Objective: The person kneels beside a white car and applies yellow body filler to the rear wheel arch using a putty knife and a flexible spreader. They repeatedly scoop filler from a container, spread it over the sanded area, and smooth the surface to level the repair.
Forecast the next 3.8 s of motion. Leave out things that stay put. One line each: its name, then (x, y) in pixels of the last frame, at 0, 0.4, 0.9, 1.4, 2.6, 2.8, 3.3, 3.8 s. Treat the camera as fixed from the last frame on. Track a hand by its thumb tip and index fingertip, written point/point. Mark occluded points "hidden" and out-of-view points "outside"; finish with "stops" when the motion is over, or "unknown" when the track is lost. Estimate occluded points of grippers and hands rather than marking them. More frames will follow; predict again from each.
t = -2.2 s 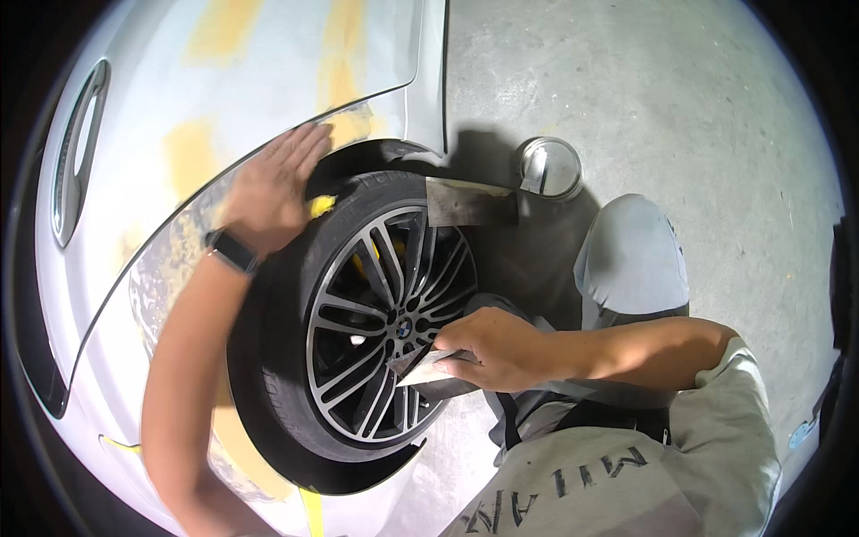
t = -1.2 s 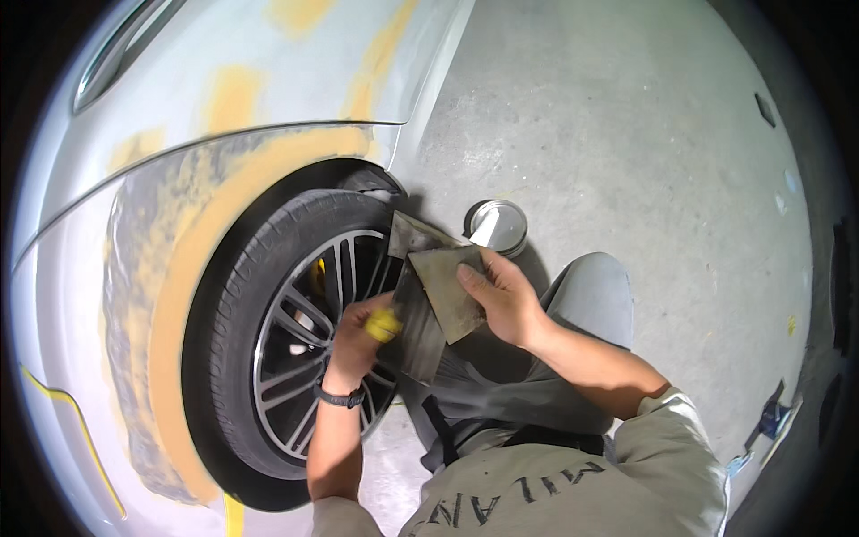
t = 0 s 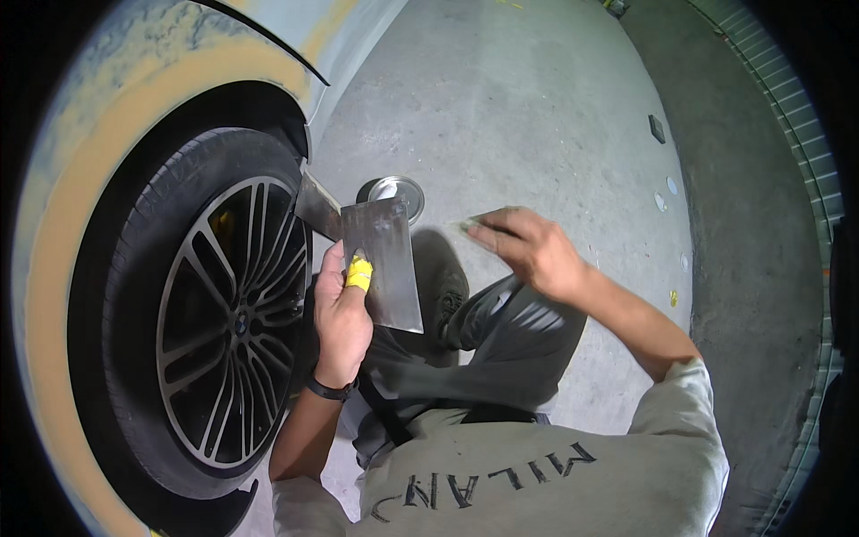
rectangular steel mixing blade: (383, 264) (429, 258) (422, 250) (389, 172) (390, 190) (385, 187) (370, 202) (363, 257)
pale flexible filler spreader: (472, 224) (538, 204) (571, 260) (587, 294) (524, 165) (516, 154) (460, 161) (401, 204)
round metal can lid: (393, 197) (393, 197) (393, 197) (405, 200) (404, 211) (405, 210) (394, 216) (389, 246)
left hand: (363, 263)/(363, 233) (412, 266)/(410, 241) (411, 250)/(417, 227) (411, 219)/(388, 183) (409, 228)/(399, 196) (411, 230)/(398, 197) (412, 232)/(387, 204) (409, 242)/(367, 243)
right hand: (497, 252)/(465, 226) (546, 218)/(532, 203) (583, 315)/(579, 321) (583, 272)/(576, 279) (528, 148)/(517, 153) (522, 134)/(512, 142) (464, 163)/(456, 149) (409, 203)/(403, 205)

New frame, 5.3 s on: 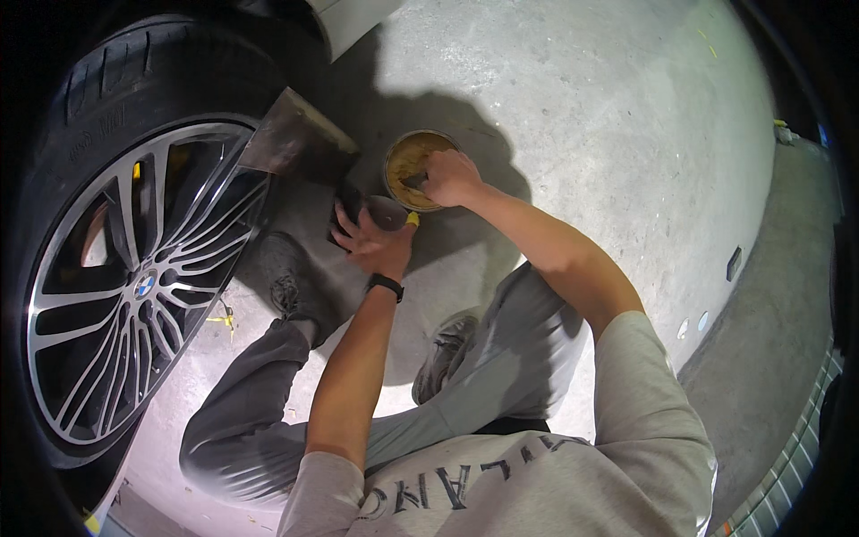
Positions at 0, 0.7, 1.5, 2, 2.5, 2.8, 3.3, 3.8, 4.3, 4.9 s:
rectangular steel mixing blade: (345, 211) (344, 209) (345, 208) (349, 212) (360, 190) (409, 130) (423, 130) (439, 104) (497, 223) (469, 305)
pale flexible filler spreader: (415, 180) (423, 190) (419, 177) (424, 173) (448, 163) (533, 162) (574, 187) (589, 189) (542, 214) (568, 284)
round metal can lid: (385, 215) (383, 214) (384, 215) (386, 226) (397, 218) (444, 164) (443, 170) (466, 177) stops
left hand: (410, 226)/(361, 200) (407, 224)/(361, 199) (409, 225)/(362, 197) (409, 238)/(365, 208) (412, 241)/(379, 195) (440, 195)/(432, 139) (444, 195)/(444, 141) (425, 143)/(444, 82) (447, 233)/(487, 159) (423, 292)/(455, 231)
right hand: (429, 184)/(433, 180) (438, 188)/(437, 185) (431, 175)/(435, 173) (438, 173)/(447, 170) (452, 156)/(463, 155) (543, 162)/(544, 165) (583, 190)/(582, 188) (610, 222)/(614, 226) (565, 263)/(561, 230) (584, 323)/(567, 310)

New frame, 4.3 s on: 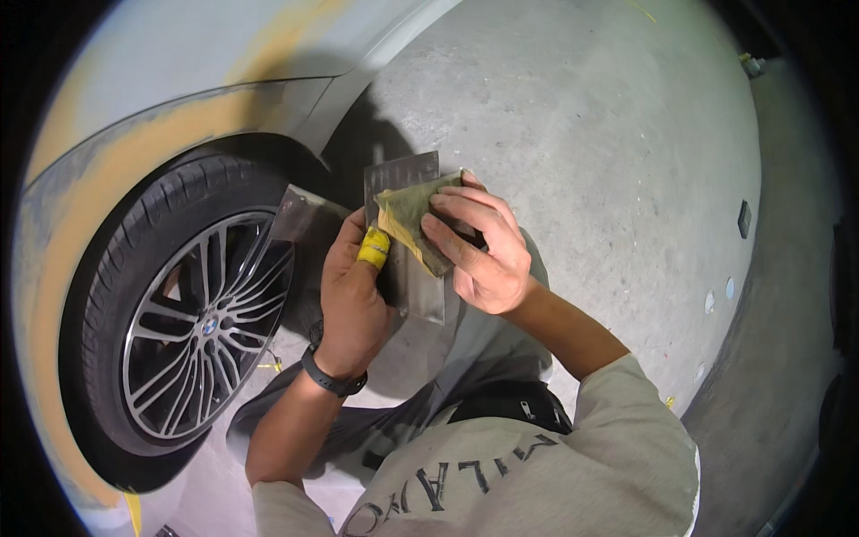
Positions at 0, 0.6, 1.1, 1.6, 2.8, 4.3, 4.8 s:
rectangular steel mixing blade: (405, 235) (399, 286) (367, 256) (374, 250) (321, 207) (378, 267) (411, 277)
pale flexible filler spreader: (419, 220) (452, 256) (423, 244) (400, 293) (424, 250) (353, 183) (374, 190)
white hardener tube: (405, 205) (405, 205) (405, 205) (405, 205) (405, 205) (472, 201) (472, 264)
left hand: (375, 247)/(390, 201) (366, 280)/(384, 246) (326, 262)/(340, 222) (337, 269)/(353, 233) (304, 244)/(299, 209) (338, 277)/(347, 248) (372, 282)/(384, 249)
right hand: (458, 247)/(422, 224) (482, 282)/(451, 271) (470, 254)/(421, 254) (434, 312)/(409, 310) (442, 278)/(421, 259) (466, 155)/(455, 186) (461, 282)/(473, 264)

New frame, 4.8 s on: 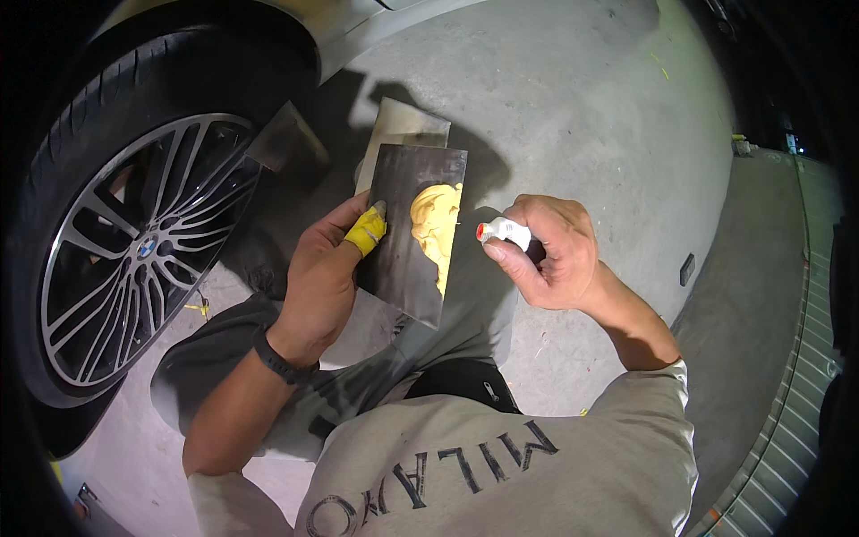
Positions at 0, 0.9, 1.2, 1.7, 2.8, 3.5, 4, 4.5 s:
rectangular steel mixing blade: (413, 232) (425, 230) (429, 227) (432, 229) (365, 207) (384, 236) (387, 220) (292, 290)
pale flexible filler spreader: (403, 130) (408, 119) (411, 116) (417, 116) (391, 88) (467, 176) (481, 266) (405, 305)
white hardener tube: (507, 234) (492, 236) (491, 235) (493, 237) hidden (374, 144) hidden hidden
left hand: (370, 227)/(388, 196) (384, 225)/(404, 194) (384, 221)/(404, 190) (390, 219)/(411, 187) (297, 197)/(327, 161) (346, 240)/(363, 191) (356, 233)/(371, 179) (251, 294)/(269, 247)
right hand: (481, 249)/(501, 235) (475, 241)/(495, 240) (478, 238)/(495, 236) (480, 241)/(498, 237) (365, 191)/(368, 177) (479, 159)/(468, 126) (489, 265)/(489, 229) (439, 322)/(415, 303)

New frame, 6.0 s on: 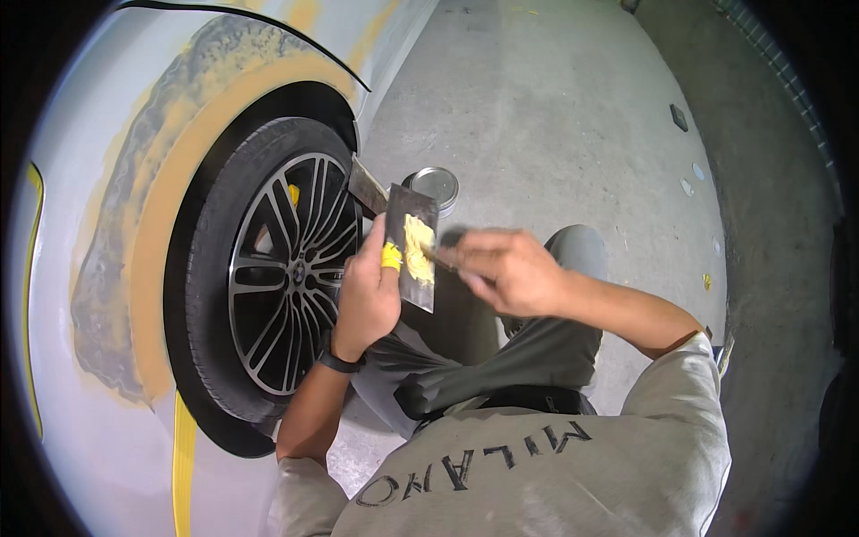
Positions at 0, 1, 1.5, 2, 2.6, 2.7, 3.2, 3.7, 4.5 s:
rectangular steel mixing blade: (411, 248) (386, 230) (424, 253) (393, 275) (407, 265) (418, 262) (421, 281) (382, 292) (375, 256)
pale flexible filler spreader: (448, 258) (459, 231) (472, 194) (384, 209) (405, 201) (419, 198) (444, 215) (458, 246) (391, 289)
left hand: (386, 260)/(385, 217) (365, 268)/(354, 245) (396, 290)/(389, 257) (374, 312)/(369, 274) (384, 285)/(391, 253) (391, 280)/(402, 247) (385, 302)/(402, 265) (354, 298)/(366, 267) (361, 292)/(369, 257)
right hand: (477, 275)/(451, 259) (474, 241)/(465, 259) (501, 201)/(487, 203) (480, 417)/(479, 403) (533, 407)/(531, 399) (557, 423)/(553, 415) (494, 255)/(467, 244) (463, 228)/(453, 217) (421, 321)/(386, 313)

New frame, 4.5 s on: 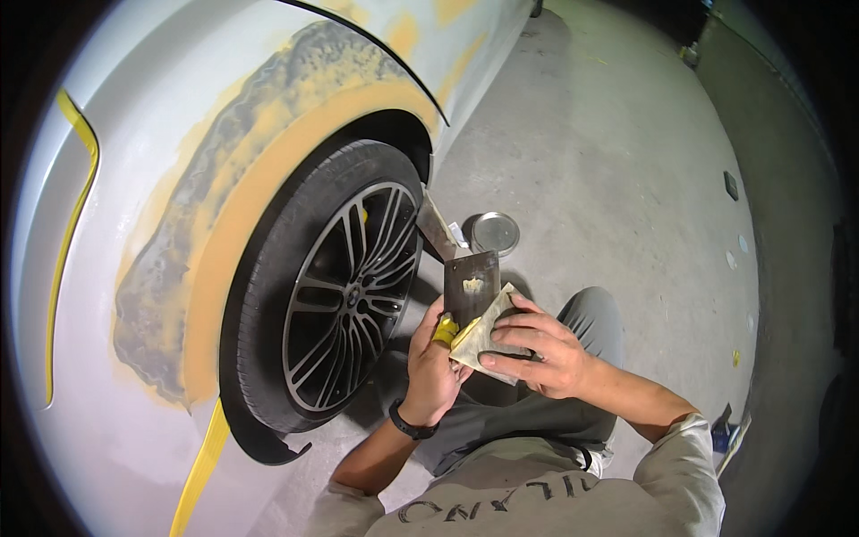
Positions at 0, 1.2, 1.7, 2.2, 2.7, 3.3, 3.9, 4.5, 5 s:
rectangular steel mixing blade: (471, 295) (451, 297) (449, 285) (451, 294) (436, 292) (440, 271) (472, 275) (460, 287) (466, 281)
pale flexible filler spreader: (491, 334) (503, 316) (504, 286) (495, 264) (474, 257) (491, 286) (495, 245) (493, 287) (498, 308)
left hand: (450, 330)/(463, 295) (427, 314)/(423, 271) (420, 304)/(415, 263) (417, 307)/(409, 266) (400, 314)/(404, 267) (412, 297)/(407, 253) (438, 296)/(427, 252) (434, 304)/(422, 262) (445, 300)/(430, 255)
right hand: (514, 370)/(485, 358) (515, 322)/(514, 315) (517, 291)/(514, 287) (512, 273)/(498, 266) (506, 266)/(499, 260) (513, 288)/(500, 288) (523, 271)/(515, 268) (526, 310)/(508, 311) (535, 301)/(512, 302)

